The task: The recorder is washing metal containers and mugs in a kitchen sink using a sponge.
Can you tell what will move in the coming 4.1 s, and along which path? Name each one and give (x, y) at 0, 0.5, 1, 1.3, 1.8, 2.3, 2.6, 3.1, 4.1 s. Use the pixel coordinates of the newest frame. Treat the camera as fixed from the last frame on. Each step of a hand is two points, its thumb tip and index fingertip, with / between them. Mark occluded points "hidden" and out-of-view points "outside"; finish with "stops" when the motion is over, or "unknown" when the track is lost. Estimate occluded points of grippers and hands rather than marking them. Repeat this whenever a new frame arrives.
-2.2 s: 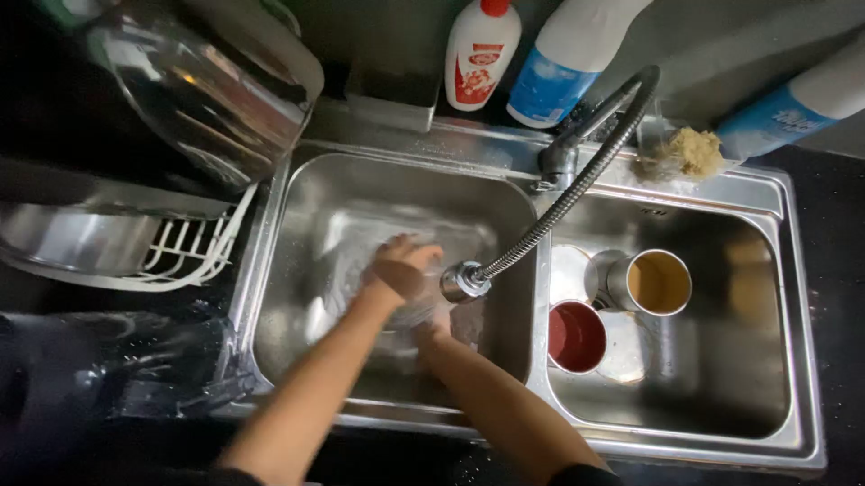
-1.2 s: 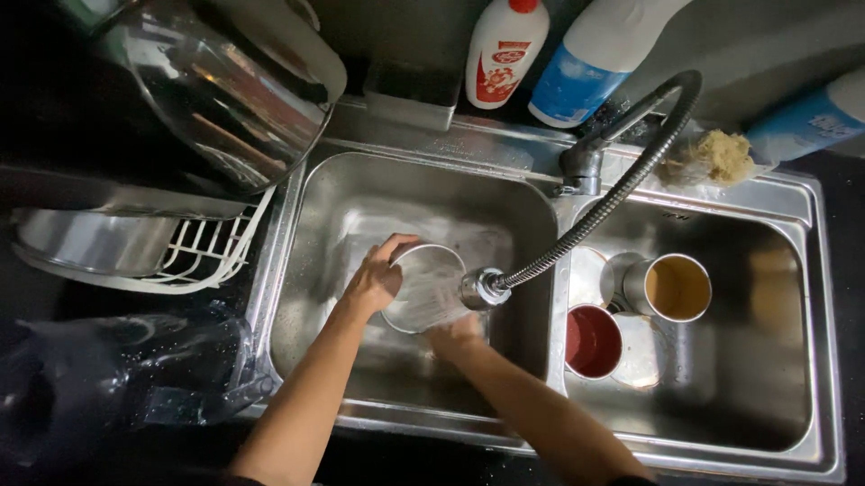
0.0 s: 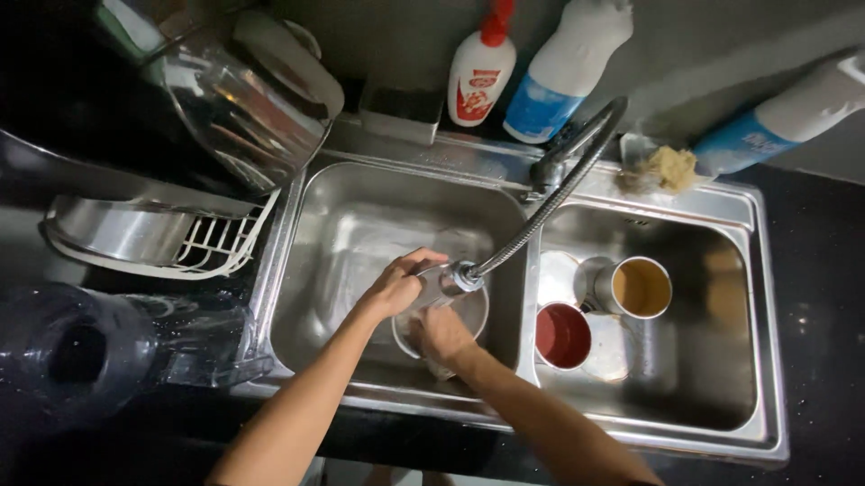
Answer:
wide round metal tin: (441, 313) (425, 311) (432, 290) (417, 303) (419, 317) (408, 278) (385, 245) (366, 208) (411, 265)
beige mesh scrubber: (430, 346) (420, 345) (404, 328) (388, 334) (390, 330) (383, 320) (402, 335) (423, 352) (483, 334)
left hand: (417, 282)/(444, 259) (405, 287)/(435, 261) (394, 279)/(412, 244) (392, 276)/(390, 257) (386, 283)/(418, 261) (372, 257)/(382, 233) (342, 227)/(345, 202) (336, 224)/(296, 186) (384, 285)/(395, 291)
right hand: (417, 321)/(416, 315) (420, 325)/(427, 324) (381, 287)/(384, 283) (375, 304)/(379, 298) (379, 315)/(382, 329) (379, 295)/(387, 285) (425, 330)/(418, 319) (427, 365)/(443, 340) (480, 328)/(477, 301)

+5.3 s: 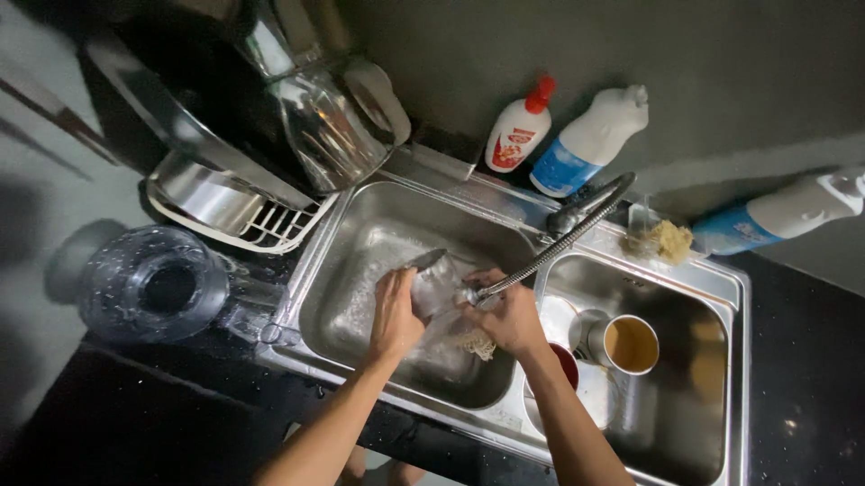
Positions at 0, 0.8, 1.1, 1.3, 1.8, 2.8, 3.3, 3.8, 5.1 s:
wide round metal tin: (435, 285) (429, 310) (399, 277) (390, 264) (391, 263) outside outside outside outside
beige mesh scrubber: (476, 340) (467, 286) (492, 366) (503, 388) (455, 393) hidden hidden (441, 372) hidden
left hand: (432, 311)/(417, 269) (413, 318)/(401, 313) (395, 310)/(364, 264) (370, 306)/(368, 258) (339, 302)/(356, 261) outside outside outside outside
right hand: (461, 308)/(470, 280) (443, 289)/(451, 261) (463, 343)/(471, 309) (471, 351)/(480, 319) (434, 349)/(442, 338) unknown

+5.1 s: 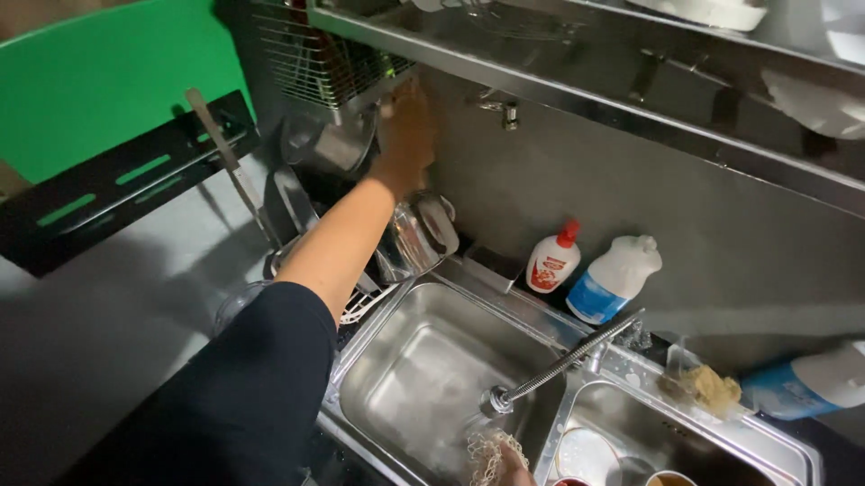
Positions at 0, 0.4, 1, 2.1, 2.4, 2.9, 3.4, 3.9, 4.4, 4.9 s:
wide round metal tin: (403, 119) (412, 138) hidden hidden hidden hidden hidden hidden hidden hidden
beige mesh scrubber: hidden (484, 466) (482, 440) hidden hidden hidden hidden outside outside outside
red-stained metal cup: (568, 482) (568, 482) (568, 482) (568, 482) hidden hidden hidden hidden outside outside
flexible faucet with spray head: (496, 401) (496, 401) (496, 401) outside outside outside outside outside outside outside
left hand: (429, 127)/(414, 93) (437, 171)/(441, 121) (468, 413)/(473, 428) outside outside outside outside outside outside outside

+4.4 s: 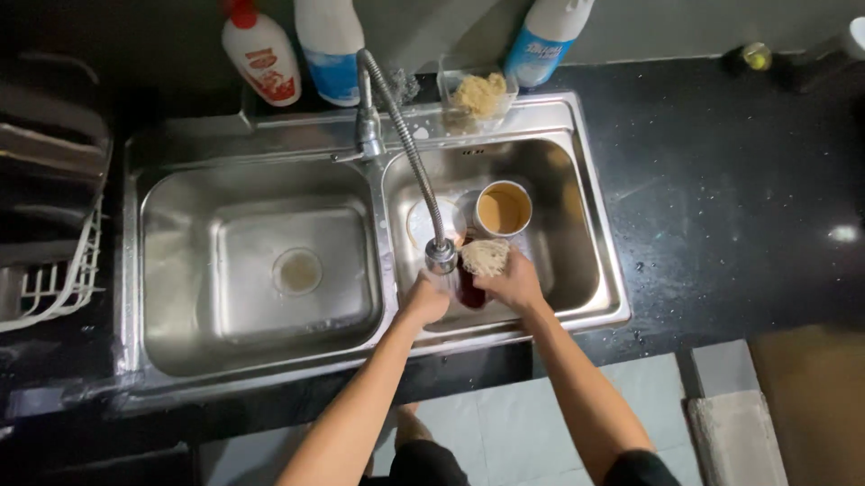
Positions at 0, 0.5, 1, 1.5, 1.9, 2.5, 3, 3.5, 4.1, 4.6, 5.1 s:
beige mesh scrubber: (484, 257) (495, 268) (535, 258) (531, 263) (489, 284) (416, 294) (322, 307) (323, 309) (306, 292) (321, 291) hidden
red-stained metal cup: (466, 285) (472, 298) (492, 270) (494, 258) (462, 264) (404, 256) (294, 265) (310, 263) (323, 270) (331, 280) (344, 300)
flexible faucet with spray head: (441, 255) (441, 255) (441, 255) (441, 255) (441, 255) (390, 267) (254, 277) (130, 287) stops
left hand: (453, 293)/(436, 272) (476, 279)/(462, 277) (457, 276)/(455, 282) (465, 258)/(453, 262) (441, 257)/(433, 263) (406, 269)/(357, 249) (275, 291)/(226, 262) (265, 277)/(240, 254) (288, 265)/(267, 250) (296, 274)/(278, 256) (315, 290)/(310, 273)
right hand: (475, 284)/(492, 253) (475, 289)/(502, 261) (509, 267)/(548, 258) (520, 256)/(533, 261) (480, 262)/(498, 269) (402, 274)/(419, 254) (299, 286)/(305, 278) (314, 300)/(311, 287) (296, 300)/(296, 289) (305, 297)/(305, 289) (311, 309)/(308, 301)

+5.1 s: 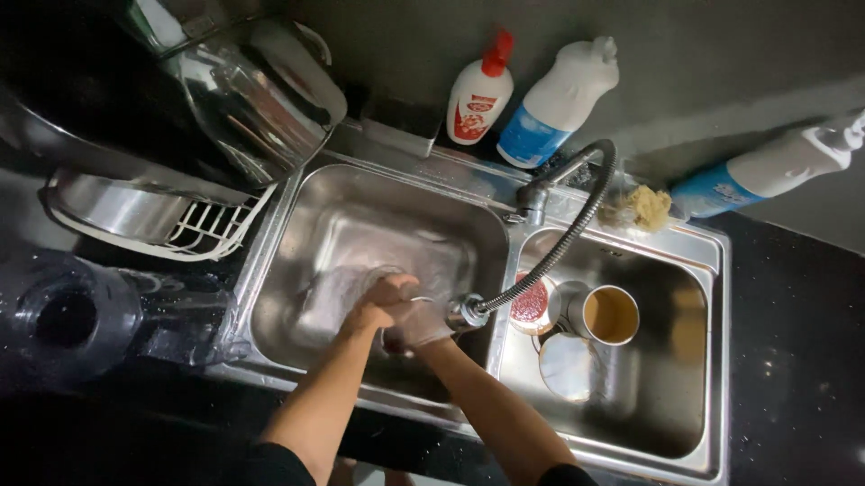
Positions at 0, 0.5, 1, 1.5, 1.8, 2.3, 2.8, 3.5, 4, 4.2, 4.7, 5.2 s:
red-stained metal cup: (412, 315) (425, 306) (435, 309) (451, 299) (457, 292) (455, 290) (450, 286) (437, 290) (452, 287) (458, 281) (468, 288) (468, 285)
left hand: (417, 304)/(415, 283) (428, 295)/(428, 278) (437, 294)/(437, 279) (447, 296)/(449, 268) (459, 291)/(458, 261) (456, 288)/(459, 261) (444, 298)/(452, 259) (422, 279)/(420, 250) (437, 276)/(438, 259) (445, 274)/(443, 246) (450, 277)/(453, 251) (453, 272)/(454, 258)
right hand: (399, 317)/(397, 307) (411, 316)/(407, 306) (414, 330)/(406, 310) (416, 327)/(413, 314) (416, 324)/(416, 319) (429, 325)/(427, 310) (456, 276)/(446, 262) (419, 295)/(422, 273) (418, 328)/(414, 308) (417, 334)/(412, 312) (423, 349)/(415, 325) (454, 340)/(449, 312)

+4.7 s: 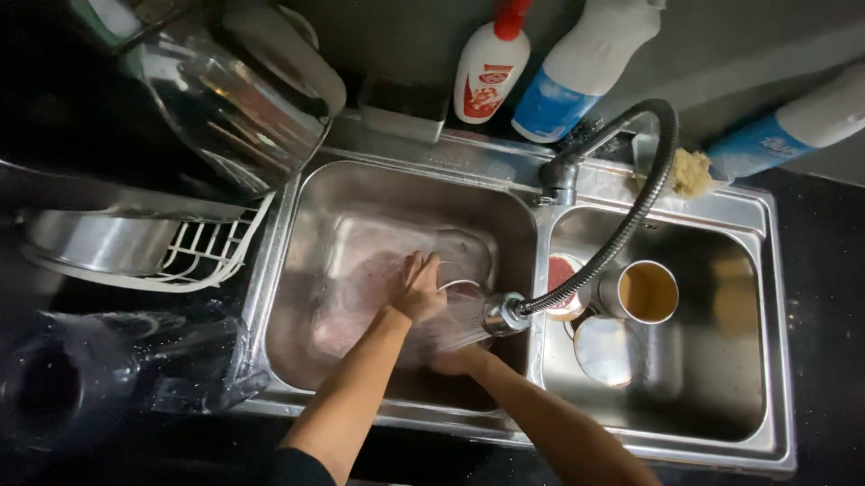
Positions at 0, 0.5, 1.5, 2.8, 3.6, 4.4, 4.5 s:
red-stained metal cup: (456, 297) (456, 294) (452, 298) (463, 302) (479, 290) (489, 297) (482, 294)
left hand: (435, 289)/(435, 260) (438, 282)/(437, 267) (459, 295)/(445, 262) (454, 290)/(464, 270) (467, 275)/(473, 261) (475, 285)/(484, 268) (468, 285)/(477, 267)
right hand: (418, 368)/(408, 344) (452, 351)/(443, 322) (428, 322)/(429, 309) (429, 340)/(426, 317) (469, 326)/(464, 309) (455, 318)/(450, 311) (446, 322)/(443, 313)

